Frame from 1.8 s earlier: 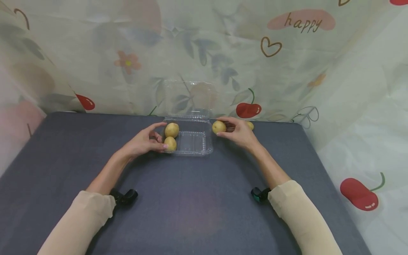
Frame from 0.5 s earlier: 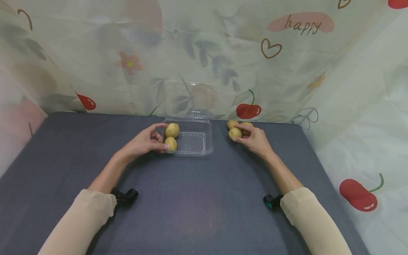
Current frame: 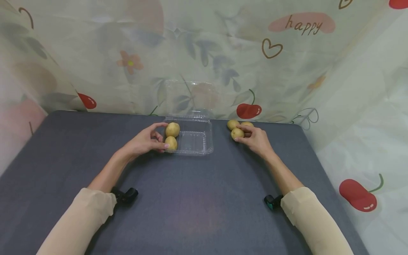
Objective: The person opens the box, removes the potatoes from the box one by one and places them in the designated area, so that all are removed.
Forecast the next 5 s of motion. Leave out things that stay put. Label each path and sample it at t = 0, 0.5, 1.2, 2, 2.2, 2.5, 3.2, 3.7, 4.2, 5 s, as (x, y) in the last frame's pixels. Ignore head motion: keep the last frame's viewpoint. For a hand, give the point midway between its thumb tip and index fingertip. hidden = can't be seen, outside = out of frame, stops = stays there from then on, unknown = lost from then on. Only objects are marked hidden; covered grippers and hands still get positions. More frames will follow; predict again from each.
right hand: (235, 132) (234, 134) (238, 131) (233, 125) (230, 124) (224, 124) (209, 123) (198, 123) (192, 122) (182, 124)

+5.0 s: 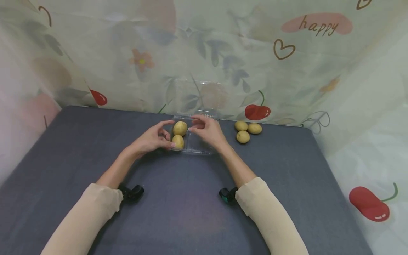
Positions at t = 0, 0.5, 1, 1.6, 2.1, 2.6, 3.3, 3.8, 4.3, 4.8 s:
large yellow potato: (180, 129) (180, 129) (180, 128) (180, 129) (180, 129) (182, 129) (190, 129) (195, 128) (204, 125) (214, 125)
right hand: (190, 123) (184, 123) (182, 126) (181, 127) (182, 127) (182, 127) (189, 126) (194, 123) (202, 120) (211, 123)

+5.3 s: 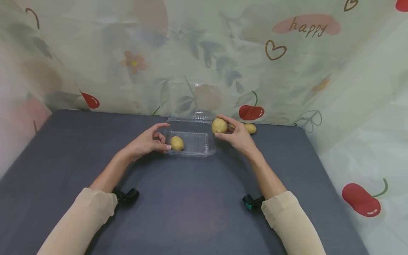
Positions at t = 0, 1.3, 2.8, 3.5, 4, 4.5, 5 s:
large yellow potato: (219, 127) (245, 132) (250, 139) stops
right hand: (216, 125) (242, 130) (248, 136) (250, 128) (238, 126) (221, 128) (208, 126)

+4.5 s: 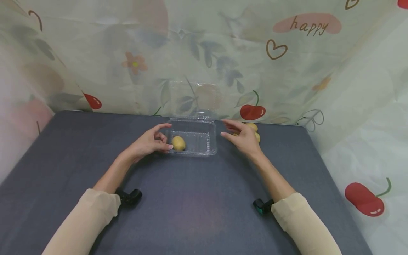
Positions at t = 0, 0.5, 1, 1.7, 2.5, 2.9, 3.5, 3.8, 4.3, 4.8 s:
oval yellow potato: (178, 143) (178, 143) (178, 143) (178, 143) (178, 143) (179, 142) (183, 136) (188, 135) (195, 135) (208, 136)
right hand: (222, 127) (209, 126) (196, 130) (183, 136) (178, 141) (178, 142) (181, 136) (186, 134) (194, 135) (206, 136)

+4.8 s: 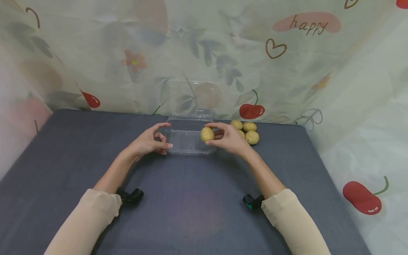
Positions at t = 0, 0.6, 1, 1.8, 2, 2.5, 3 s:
oval yellow potato: (207, 135) (220, 136) (228, 138) (240, 140) (243, 142) (245, 145) (244, 148)
right hand: (206, 135) (218, 135) (226, 137) (239, 140) (241, 142) (242, 144) (242, 147)

